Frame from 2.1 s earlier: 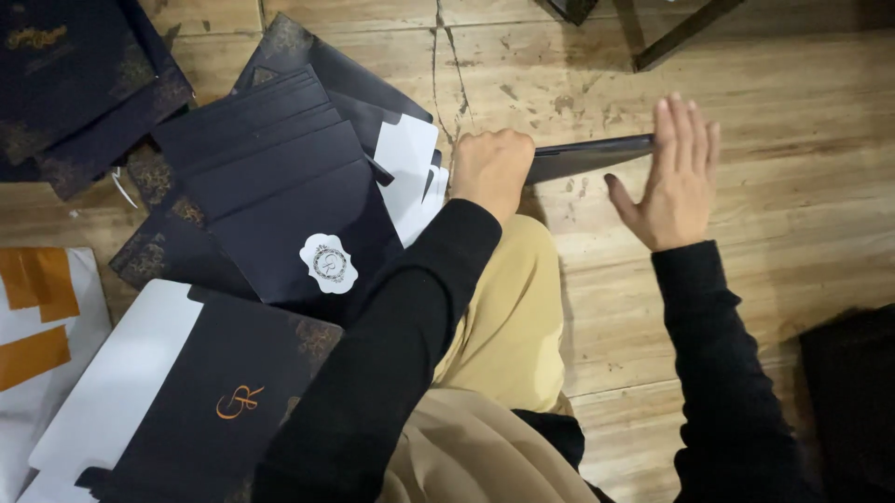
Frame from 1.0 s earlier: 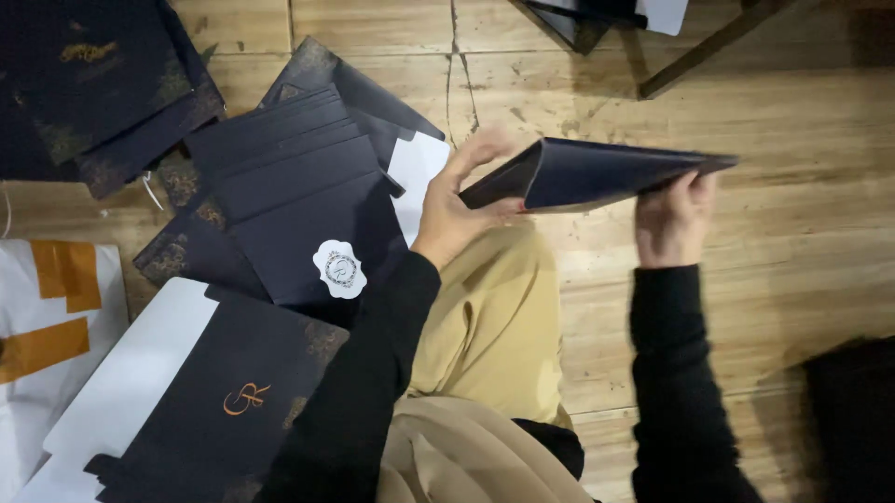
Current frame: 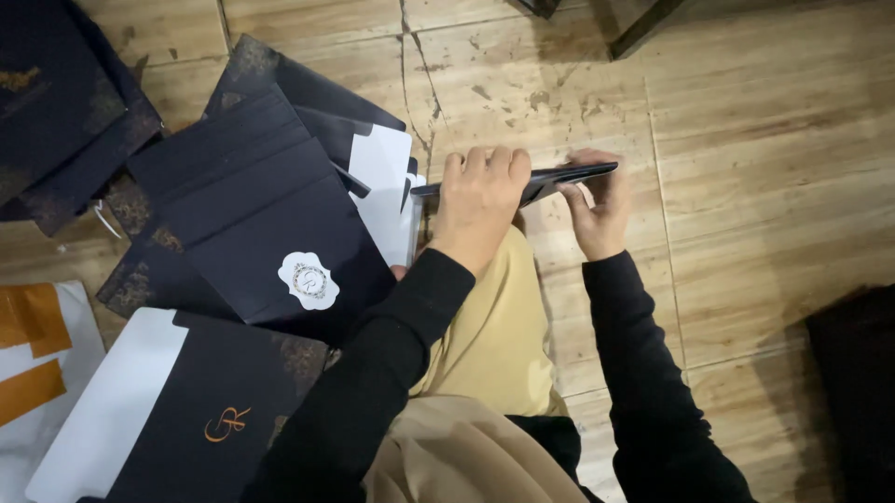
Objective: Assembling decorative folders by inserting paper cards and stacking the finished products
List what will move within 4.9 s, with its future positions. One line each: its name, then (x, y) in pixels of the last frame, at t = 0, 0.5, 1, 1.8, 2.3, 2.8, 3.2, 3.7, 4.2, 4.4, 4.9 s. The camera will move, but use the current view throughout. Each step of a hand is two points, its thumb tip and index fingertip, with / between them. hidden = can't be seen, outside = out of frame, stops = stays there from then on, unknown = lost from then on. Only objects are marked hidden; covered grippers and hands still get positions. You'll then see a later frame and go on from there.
closed navy envelope with gold lettering: (531, 183) (527, 188) (520, 184) (496, 200) (500, 182) (521, 174) (512, 181) (521, 178) (516, 177) (519, 179) (548, 95)
left hand: (507, 163)/(514, 163) (506, 167)/(517, 155) (505, 186)/(545, 169) (401, 209)/(433, 186) (494, 192)/(523, 157) (512, 190)/(538, 157) (511, 196)/(534, 164) (512, 199)/(535, 169) (451, 201)/(475, 161) (455, 188)/(471, 157) (449, 147)/(443, 138)
right hand: (557, 182)/(583, 159) (553, 184)/(554, 171) (561, 182)/(555, 175) (558, 183)/(569, 169) (556, 171)/(571, 153) (552, 178)/(595, 145) (569, 176)/(611, 146) (565, 181)/(580, 160) (547, 186)/(556, 186) (539, 187)/(546, 187) (638, 51)/(644, 33)

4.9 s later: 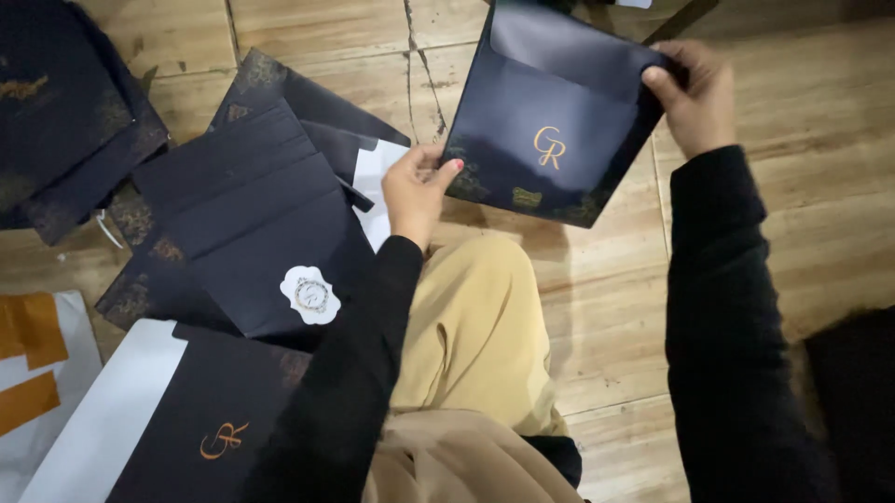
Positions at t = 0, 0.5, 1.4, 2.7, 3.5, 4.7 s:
closed navy envelope with gold lettering: (557, 115) (571, 91) (597, 104) (521, 152) (287, 396) (287, 396)
navy folded card with white seal: (284, 265) (284, 265) (284, 265) (284, 265) (337, 253) (291, 295)
navy GR envelope with white flap: (179, 422) (179, 422) (179, 422) (179, 422) (194, 431) (228, 449)
left hand: (456, 163)/(451, 154) (603, 211)/(552, 101) (515, 85)/(527, 83) (169, 345)/(158, 320) (238, 407)/(170, 381) (238, 449)/(162, 453)
right hand: (645, 73)/(652, 56) (583, 89)/(561, 66) (660, 96)/(672, 74) (522, 163)/(549, 131) (355, 227)/(382, 194) (320, 256)/(312, 240)

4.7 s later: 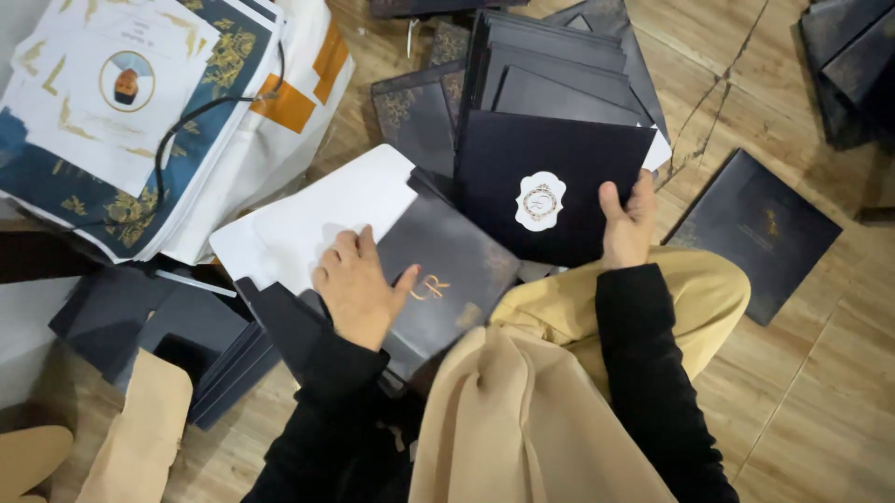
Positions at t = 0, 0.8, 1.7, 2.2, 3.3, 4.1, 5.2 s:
navy folded card with white seal: (551, 189) (569, 119) (591, 161) (598, 179) (610, 204) (482, 236) (462, 259)
navy GR envelope with white flap: (406, 265) (423, 277) (419, 291) (424, 309) (418, 318) (352, 326) (338, 336)
left hand: (414, 272)/(364, 231) (436, 288)/(451, 284) (440, 290)/(446, 302) (459, 302)/(447, 286) (431, 275)/(415, 278) (263, 282)/(195, 251) (233, 318)/(252, 317)
right hand: (608, 176)/(619, 159) (693, 67)/outside (701, 45)/outside (712, 84)/outside (766, 121)/outside (543, 176)/(556, 113) (530, 201)/(540, 166)

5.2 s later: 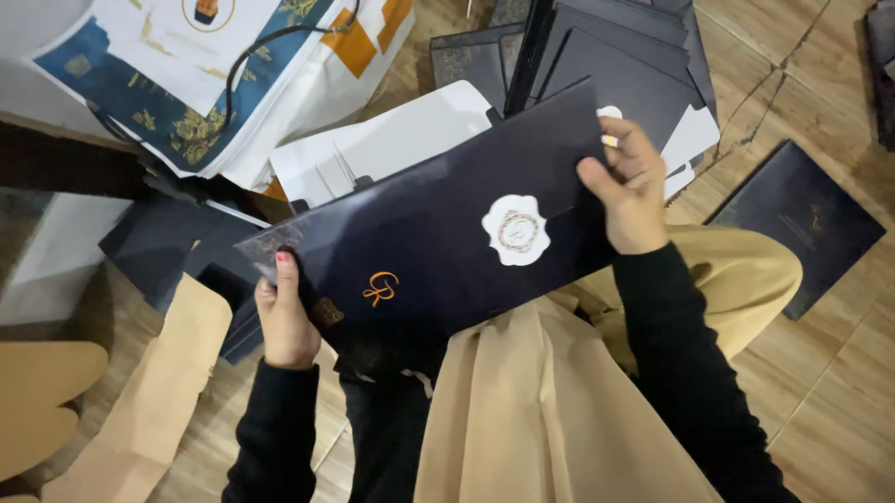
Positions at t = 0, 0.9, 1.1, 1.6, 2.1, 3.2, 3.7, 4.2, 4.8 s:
navy GR envelope with white flap: (385, 272) (461, 228) (487, 227) (611, 123) (834, 198) stops
navy folded card with white seal: (629, 98) (629, 98) (629, 98) (629, 98) (629, 98) (628, 133) (717, 139) (844, 211) outside
navy GR envelope with white flap: (392, 147) (392, 147) (392, 147) (392, 147) (461, 195) (473, 211) (508, 207) (556, 237) (555, 250)
left hand: (282, 249)/(298, 252) (416, 261)/(386, 233) (417, 261)/(388, 232) (518, 192)/(510, 202) (409, 205)/(390, 167) (493, 209)/(454, 184) (535, 187)/(495, 166) (605, 232)/(587, 203) (510, 212)/(465, 168)
right hand: (584, 157)/(597, 124) (553, 188)/(541, 161) (568, 185)/(566, 144) (664, 194)/(713, 175) (877, 208)/outside (660, 158)/(672, 151) (740, 204)/(765, 201) (857, 282)/(892, 281) outside

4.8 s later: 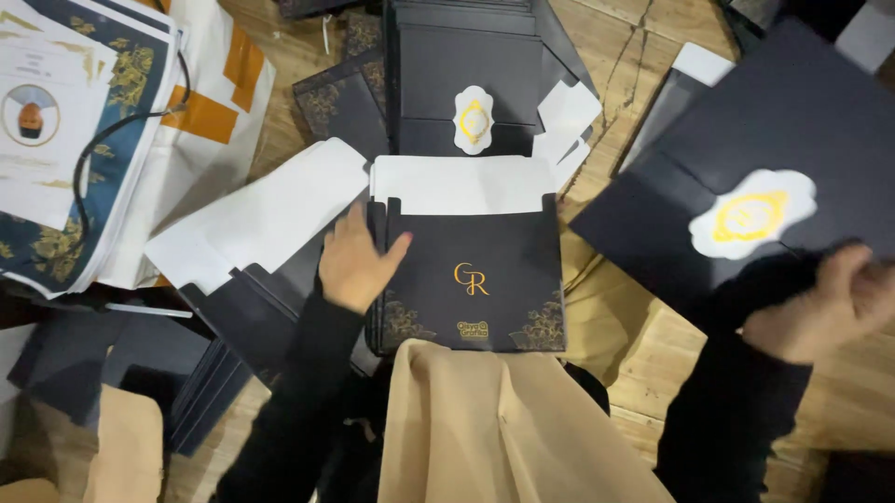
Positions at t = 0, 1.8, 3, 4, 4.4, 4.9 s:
navy folded card with white seal: (762, 196) (476, 84) (483, 83) (431, 198) (439, 202) (451, 191)
navy GR envelope with white flap: (468, 258) (388, 217) hidden hidden hidden hidden
navy GR envelope with white flap: (287, 245) (289, 300) (322, 299) (296, 302) (294, 310) (297, 312)
stack of navy envelopes with white flaps: (245, 300) (289, 337) (278, 368) (149, 299) stops
left hand: (411, 236)/(357, 203) (263, 357)/(247, 349) (286, 249)/(277, 189) (356, 322)/(354, 267) (362, 325)/(347, 277) (310, 235)/(270, 207)
right hand: (856, 242)/(885, 233) (511, 128)/(535, 115) (541, 97)/(555, 101) (480, 153)/(477, 143) (488, 158)/(483, 151) (504, 161)/(503, 155)

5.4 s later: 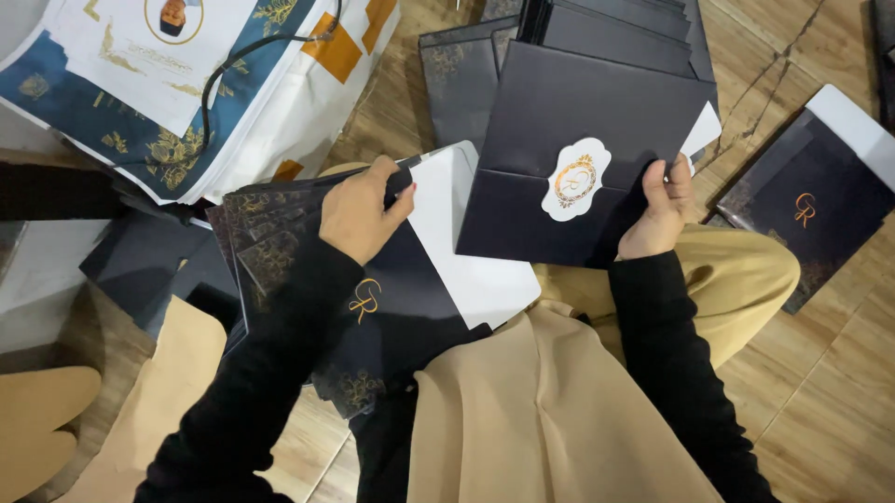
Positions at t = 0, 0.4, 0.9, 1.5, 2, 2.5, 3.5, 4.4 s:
navy folded card with white seal: (580, 156) (542, 181) (523, 225) (530, 213) (585, 184) (531, 204) (502, 227) (527, 215)
navy GR envelope with white flap: (392, 279) (393, 292) (379, 298) (370, 298) (377, 280) (375, 291) (356, 306) (353, 287)
left hand: (415, 189)/(396, 180) (405, 186)/(405, 169) (416, 199)/(410, 176) (400, 195)/(390, 177) (360, 176)/(351, 159) (376, 186)/(368, 168) (375, 198)/(370, 186) (436, 321)/(445, 292)
right hand: (664, 158)/(658, 151) (628, 169)/(625, 158) (601, 188)/(615, 148) (607, 176)/(620, 138) (666, 158)/(682, 111) (605, 174)/(617, 132) (573, 177)/(579, 147) (595, 176)/(603, 144)

